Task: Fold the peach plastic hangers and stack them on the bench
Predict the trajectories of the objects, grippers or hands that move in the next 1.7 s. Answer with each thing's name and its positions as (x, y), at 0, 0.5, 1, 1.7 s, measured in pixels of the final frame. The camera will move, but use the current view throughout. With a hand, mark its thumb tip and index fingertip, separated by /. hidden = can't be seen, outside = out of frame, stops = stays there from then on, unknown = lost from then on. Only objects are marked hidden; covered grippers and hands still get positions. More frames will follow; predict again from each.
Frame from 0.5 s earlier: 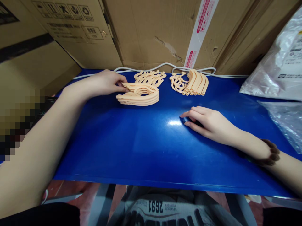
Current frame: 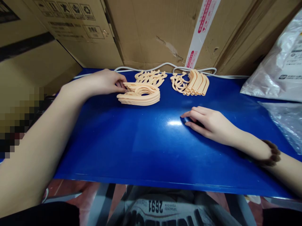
right hand: (187, 123)/(182, 119) (187, 123)/(182, 118) (187, 123)/(182, 118) (200, 104)/(198, 96)

